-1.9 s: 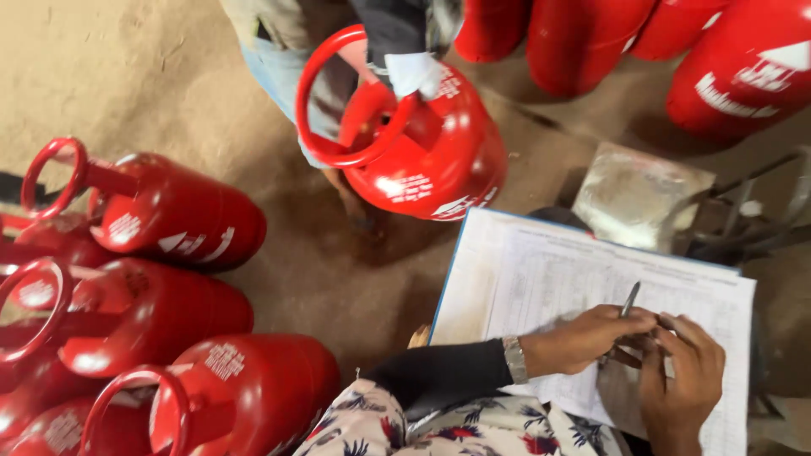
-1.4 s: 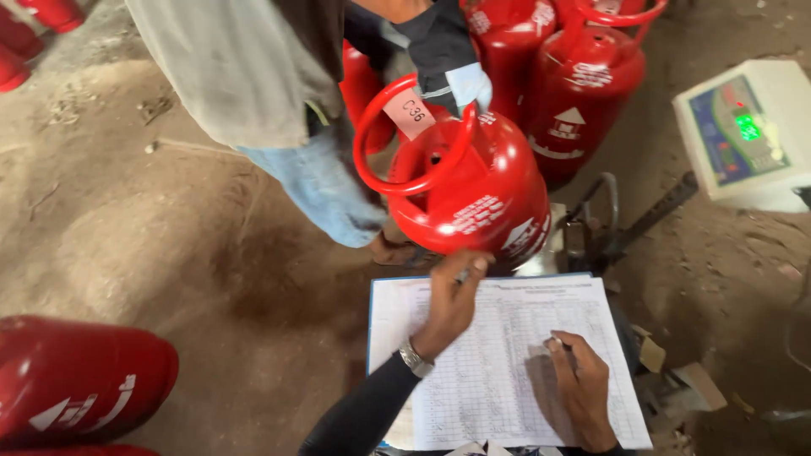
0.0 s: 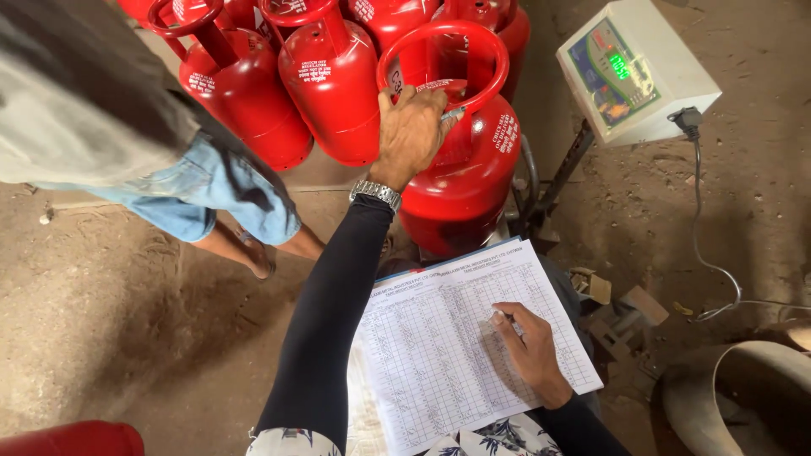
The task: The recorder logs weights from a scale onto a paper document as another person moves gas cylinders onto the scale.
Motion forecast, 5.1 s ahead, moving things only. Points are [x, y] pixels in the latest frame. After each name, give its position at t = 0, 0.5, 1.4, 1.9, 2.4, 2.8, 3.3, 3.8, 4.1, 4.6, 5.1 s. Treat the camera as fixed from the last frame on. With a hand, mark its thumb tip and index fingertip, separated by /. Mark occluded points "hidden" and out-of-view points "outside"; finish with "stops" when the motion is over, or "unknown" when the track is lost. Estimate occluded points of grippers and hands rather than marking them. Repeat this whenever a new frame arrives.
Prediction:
black pen: [451, 115] [387, 130] [433, 286] [435, 289] [436, 286] [430, 309] [514, 364] [580, 347] [572, 328] [532, 368] [524, 381]
blue clipboard with record sheets: [463, 352] [463, 352] [463, 352] [463, 352] [463, 352] [463, 352] [463, 352] [450, 331] [444, 324] [456, 317] [454, 311]
small white chalk piece: [497, 312] [501, 274] [511, 200] [489, 146] hidden hidden hidden hidden hidden hidden hidden
red gas cylinder: [456, 158] [441, 171] stops
left hand: [459, 115]/[444, 103] [404, 122]/[406, 102] [448, 278]/[449, 298] [447, 281]/[448, 301] [447, 278]/[447, 298] [438, 292]/[460, 294] [476, 340]/[498, 346] [422, 277]/[394, 256] [405, 281]/[370, 261] [478, 313]/[466, 265] [470, 329]/[455, 270]
right hand: [495, 318]/[493, 311] [493, 313]/[491, 303] [512, 206]/[512, 198] [490, 143]/[489, 142] [497, 162]/[498, 161] [469, 287]/[468, 280] [511, 370]/[513, 365] [572, 338]/[575, 337] [565, 323]/[565, 315] [518, 354]/[517, 353] [506, 367]/[508, 369]

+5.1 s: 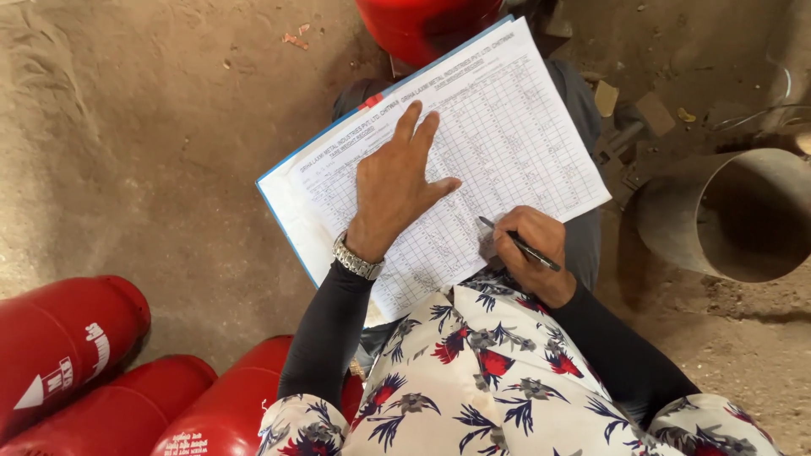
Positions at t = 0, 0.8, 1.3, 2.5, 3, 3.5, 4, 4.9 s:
black pen: [520, 243] [518, 244] [521, 246] [490, 235] [454, 245] [458, 244] [460, 246] [389, 56]
blue clipboard with record sheets: [433, 171] [436, 169] [438, 173] [419, 195] stops
left hand: [455, 188]/[431, 114] [459, 186]/[436, 116] [456, 186]/[431, 120] [477, 210]/[491, 195] [460, 206]/[481, 198] [464, 206]/[490, 198] [464, 204]/[491, 199] [407, 38]/[428, 45]
right hand: [500, 230]/[502, 231] [496, 230]/[499, 232] [498, 231]/[504, 238] [476, 228]/[476, 212] [461, 233]/[467, 206] [472, 222]/[474, 211] [473, 221]/[474, 208] [462, 61]/[454, 63]

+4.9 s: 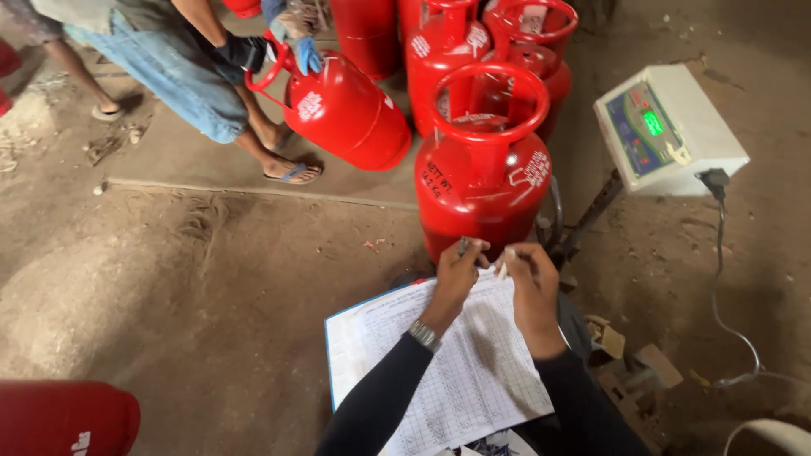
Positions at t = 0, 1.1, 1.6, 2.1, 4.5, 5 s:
left hand: [477, 242]/[488, 250] [473, 260]/[482, 265] unknown
right hand: [510, 260]/[505, 260] [493, 264]/[487, 264] [502, 256]/[499, 257] [515, 267]/[510, 263] unknown

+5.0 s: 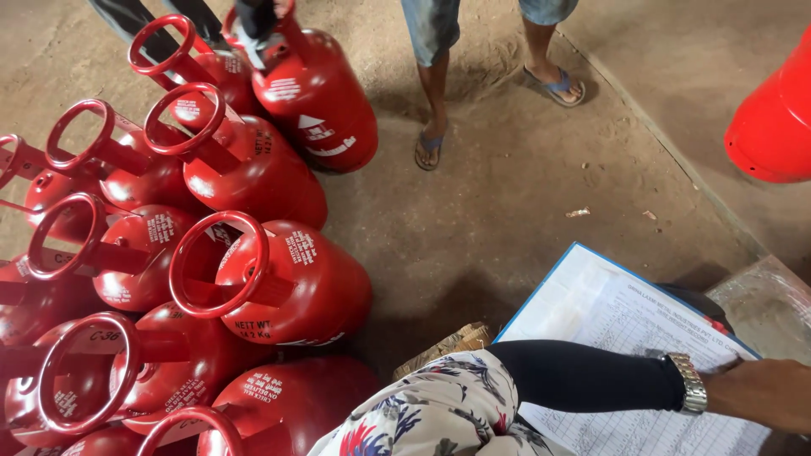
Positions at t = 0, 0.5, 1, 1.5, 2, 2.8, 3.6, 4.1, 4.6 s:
black pen: hidden outside outside outside outside outside [744, 347] [753, 360] [750, 357]
red gas cylinder: [313, 99] [313, 99] [313, 99] outside outside outside stops

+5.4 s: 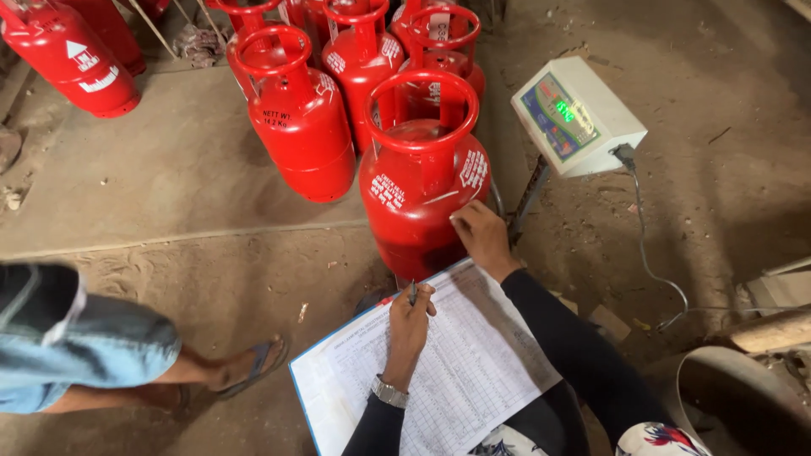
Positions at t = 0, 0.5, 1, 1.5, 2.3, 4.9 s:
black pen: [412, 294] [440, 336] [504, 358] [499, 418] [511, 425] [429, 308]
blue clipboard with record sheets: [428, 365] [428, 365] [428, 365] [433, 331] [432, 326] [300, 415]
left hand: [425, 288]/[435, 295] [425, 310]/[458, 304] [452, 343]/[459, 336] [446, 376]/[428, 312] [450, 386]/[428, 314] [442, 306]/[446, 301]
right hand: [458, 218]/[460, 218] [449, 338]/[445, 325] [488, 355]/[496, 355] [475, 413]/[473, 404] [480, 418]/[483, 415] unknown

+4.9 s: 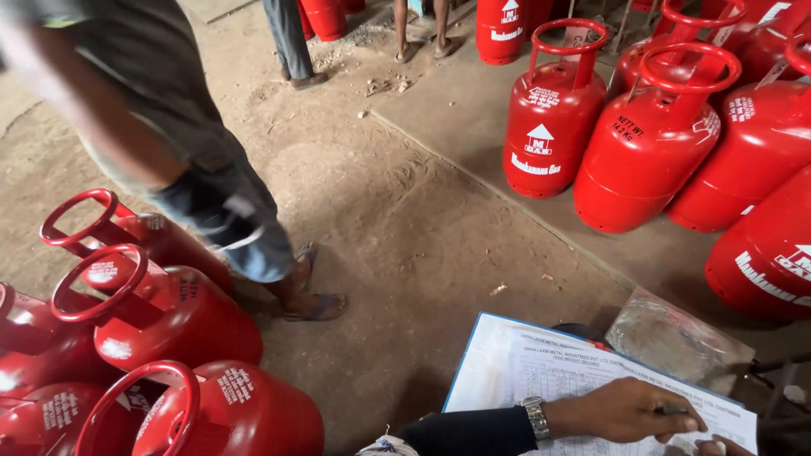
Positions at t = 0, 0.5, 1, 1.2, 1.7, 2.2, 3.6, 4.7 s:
black pen: [670, 410] [681, 420] [690, 433] [694, 438] [685, 437] [689, 441] [691, 448] [693, 454]
left hand: [692, 427]/[696, 426] [698, 436]/[681, 439] [704, 453]/[693, 441] outside/[696, 445] [703, 455]/[691, 447] outside/[695, 452] outside outside

